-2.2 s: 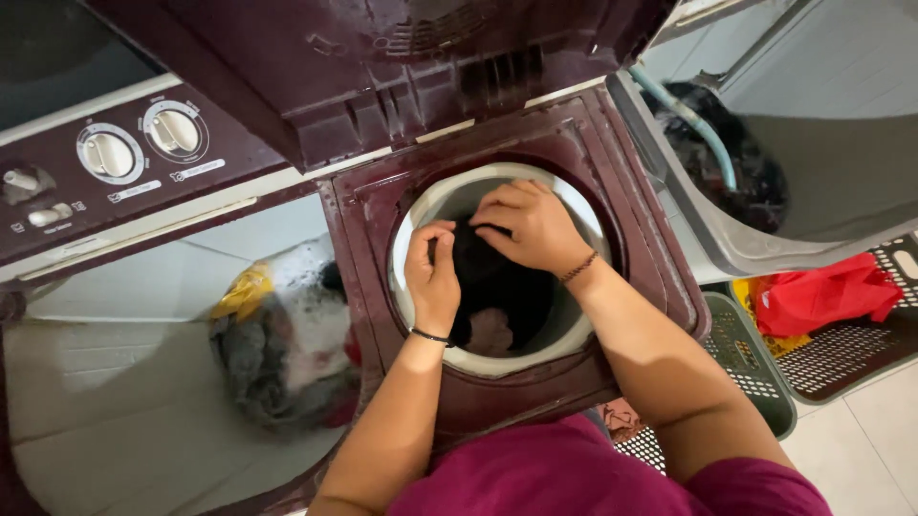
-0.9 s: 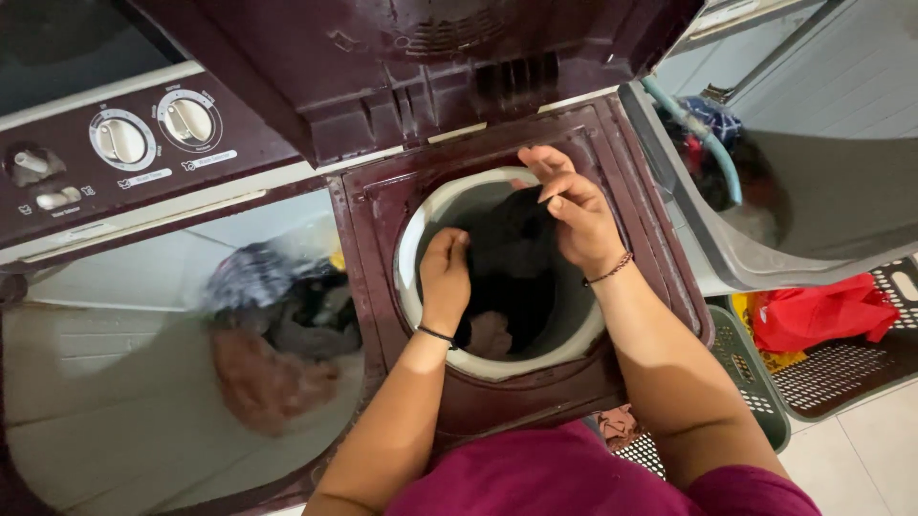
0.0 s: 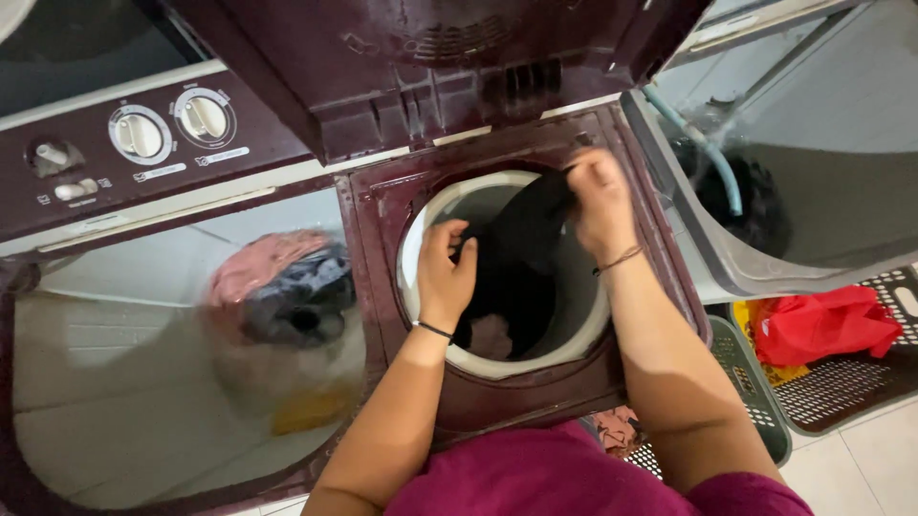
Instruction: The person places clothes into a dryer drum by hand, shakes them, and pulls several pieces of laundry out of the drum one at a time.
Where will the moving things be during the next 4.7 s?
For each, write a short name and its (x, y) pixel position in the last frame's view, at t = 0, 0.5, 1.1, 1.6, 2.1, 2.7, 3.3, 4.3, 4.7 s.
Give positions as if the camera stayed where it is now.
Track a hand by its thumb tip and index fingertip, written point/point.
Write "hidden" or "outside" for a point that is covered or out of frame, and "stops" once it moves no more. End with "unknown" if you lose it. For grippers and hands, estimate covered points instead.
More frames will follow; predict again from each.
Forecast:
black garment: (524, 236) (490, 260) (470, 260) (477, 259) (477, 255) (496, 253) (494, 248) (502, 260) (504, 248)
left hand: (472, 243)/(466, 229) (472, 243)/(464, 240) (432, 233)/(440, 224) (455, 236)/(462, 238) (451, 236)/(456, 231) (480, 237)/(468, 237) (459, 237)/(460, 241) (490, 256)/(474, 240) (464, 238)/(462, 234)
right hand: (574, 170)/(575, 164) (495, 231)/(497, 222) (483, 264)/(482, 248) (495, 259)/(493, 250) (496, 255)/(498, 248) (516, 218)/(514, 217) (522, 206)/(521, 208) (513, 222)/(512, 224) (539, 202)/(530, 204)

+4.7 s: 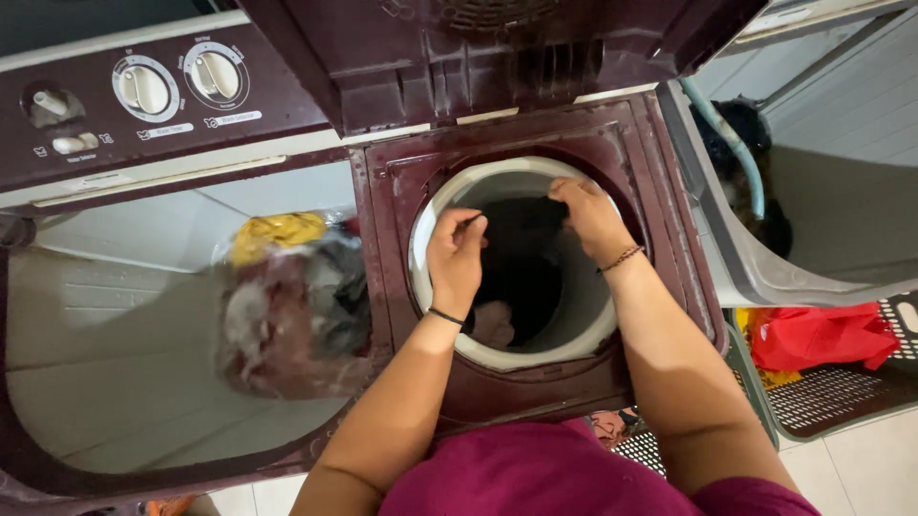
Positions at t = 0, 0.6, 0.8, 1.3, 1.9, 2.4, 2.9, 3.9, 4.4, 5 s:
black garment: (522, 234) (511, 259) (512, 259) (512, 254) (536, 206) (493, 227) (489, 212) (504, 226) (525, 205) (496, 240)
left hand: (483, 220)/(480, 215) (496, 226)/(492, 218) (494, 226)/(490, 218) (501, 227)/(496, 218) (490, 228)/(483, 219) (480, 219)/(479, 227) (449, 212)/(450, 214) (481, 240)/(476, 199) (479, 224)/(468, 209) (463, 212)/(470, 213)
right hand: (563, 188)/(553, 189) (520, 218)/(513, 218) (517, 228)/(514, 226) (521, 231)/(523, 225) (631, 144)/(632, 151) (509, 220)/(510, 219) (546, 183)/(547, 190) (529, 219)/(521, 213) (594, 161)/(595, 152) (512, 211)/(519, 208)

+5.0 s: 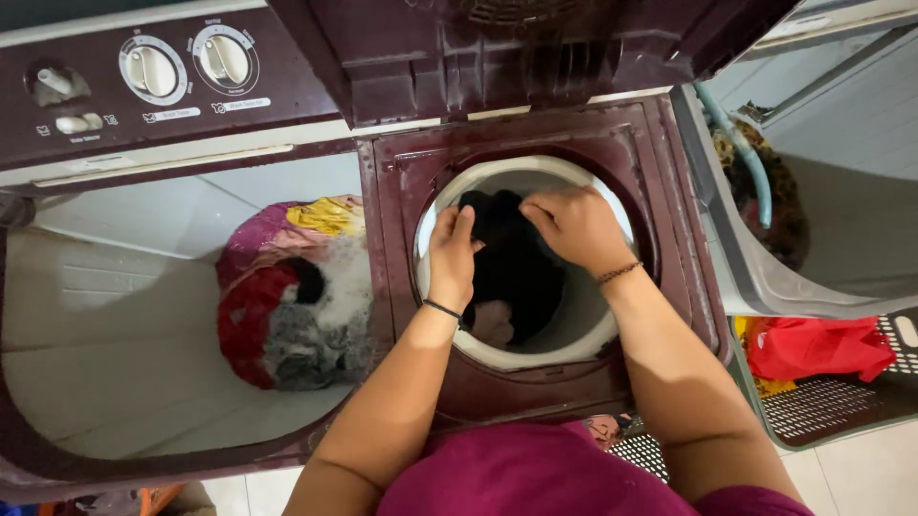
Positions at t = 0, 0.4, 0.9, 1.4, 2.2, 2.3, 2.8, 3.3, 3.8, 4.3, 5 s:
black garment: (502, 241) (519, 236) (518, 258) (659, 263) (579, 218) (596, 224) (493, 251) (541, 224) (497, 253) (539, 209) (565, 268)
left hand: (470, 211)/(476, 212) (495, 224)/(473, 198) (494, 237)/(495, 211) (497, 248)/(502, 203) (522, 265)/(489, 201) (513, 256)/(499, 227) (455, 222)/(458, 206) (521, 277)/(504, 207) (453, 227)/(451, 215) (489, 253)/(468, 225) (553, 234)/(560, 204)
right hand: (520, 212)/(527, 209) (542, 211)/(539, 197) (539, 234)/(517, 207) (728, 245)/(675, 232) (636, 170)/(624, 146) (706, 158)/(684, 146) (566, 248)/(542, 171) (577, 158)/(557, 154) (525, 230)/(504, 187) (598, 145)/(586, 128) (573, 264)/(575, 193)

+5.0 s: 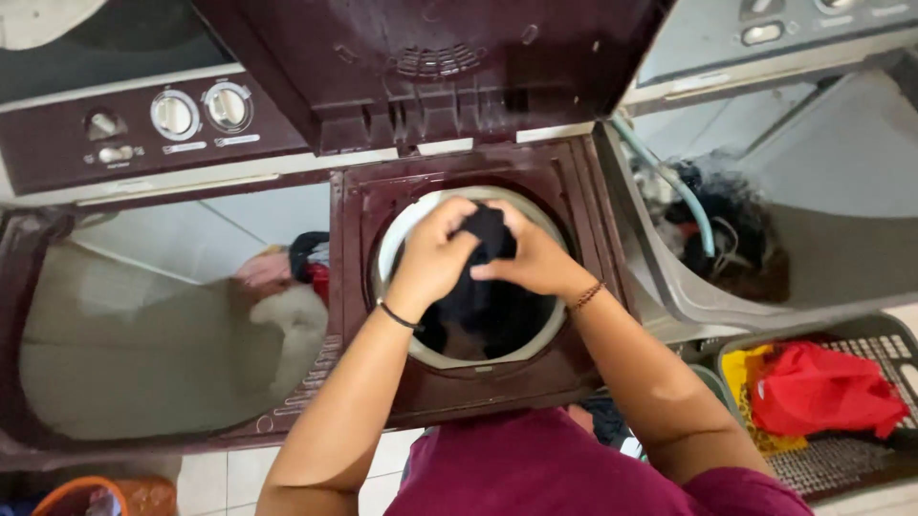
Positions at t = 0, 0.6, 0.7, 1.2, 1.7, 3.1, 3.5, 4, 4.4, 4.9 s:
black garment: (483, 265) (655, 394) (673, 478) (607, 511) (553, 378) (663, 480) (630, 466) (560, 460) stops
left hand: (471, 235)/(477, 211) (504, 348)/(552, 277) (505, 354)/(551, 295) (493, 345)/(521, 307) (624, 510)/(674, 481) (555, 435)/(561, 407) (541, 444)/(554, 412) (440, 328)/(441, 323) (453, 294)/(451, 285) (420, 280)/(424, 274)
right hand: (489, 261)/(489, 201) (742, 413)/(742, 351) outside/(781, 452) outside outside/(657, 499) (671, 498)/(688, 494) (657, 491)/(680, 481) (665, 451)/(660, 443) (508, 371)/(503, 356) (437, 289)/(442, 291)

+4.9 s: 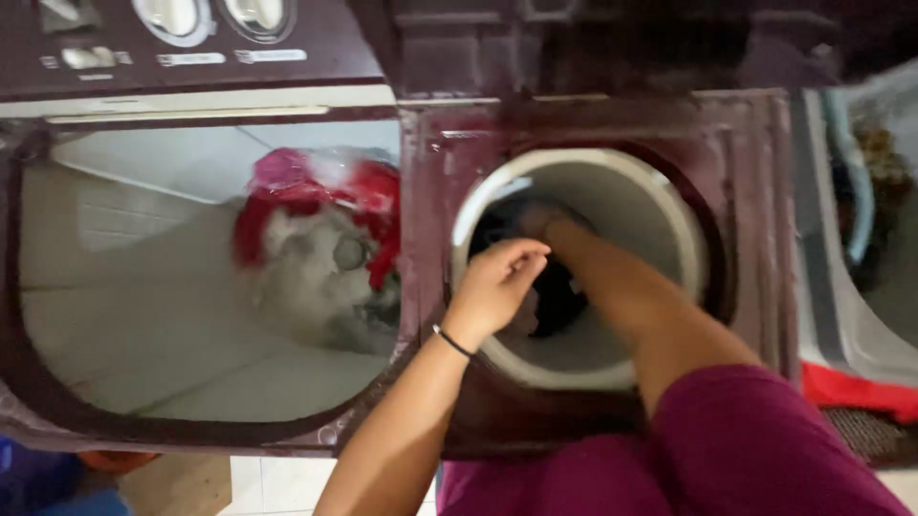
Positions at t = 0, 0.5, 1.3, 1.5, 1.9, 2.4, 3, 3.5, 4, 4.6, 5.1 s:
blue patterned garment: (509, 215) (549, 219) (540, 221) (545, 221) (571, 271) (724, 294) (651, 304) (607, 266) (602, 261) (597, 261) (565, 266)
left hand: (541, 261)/(542, 250) (511, 244)/(517, 234) (518, 249)/(522, 244) (511, 247)/(516, 240) (538, 259)/(530, 223) (578, 223)/(590, 207) (603, 256)/(595, 220) (585, 232)/(575, 211) (580, 268)/(564, 234) (576, 272)/(564, 243) (534, 220)/(539, 201)
right hand: (512, 233)/(516, 234) (508, 234)/(511, 237) (491, 248)/(498, 245) (499, 242)/(506, 237) (563, 244)/(571, 229) outside (855, 242)/(885, 179) (626, 259)/(634, 186) (633, 211)/(618, 201) (637, 221)/(620, 201) (619, 242)/(637, 207)

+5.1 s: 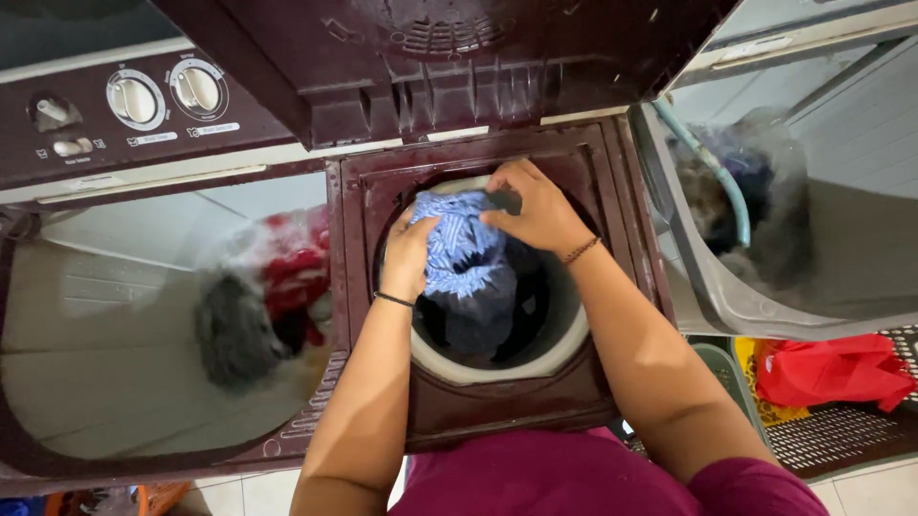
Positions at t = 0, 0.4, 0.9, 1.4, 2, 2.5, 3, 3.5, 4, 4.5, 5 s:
blue patterned garment: (462, 251) (459, 245) (478, 231) (482, 229) (456, 233) (488, 217) (485, 214) (464, 220) (462, 224) (484, 203) (464, 226)
left hand: (436, 219)/(441, 205) (444, 221)/(453, 195) (447, 206)/(422, 187) (448, 213)/(449, 211) (402, 198)/(403, 203) (466, 226)/(463, 211) (475, 229)/(475, 211) (431, 208)/(431, 208) (416, 203)/(413, 207) (391, 198)/(389, 206) (413, 203)/(406, 211)
right hand: (486, 218)/(494, 188) (481, 246)/(488, 227) (505, 179)/(506, 191) (492, 193)/(480, 194) (483, 198)/(470, 194) (501, 197)/(504, 167) (487, 209)/(475, 172) (463, 262)/(472, 246) (499, 186)/(494, 195) (584, 133)/(566, 131) (515, 168)/(527, 161)

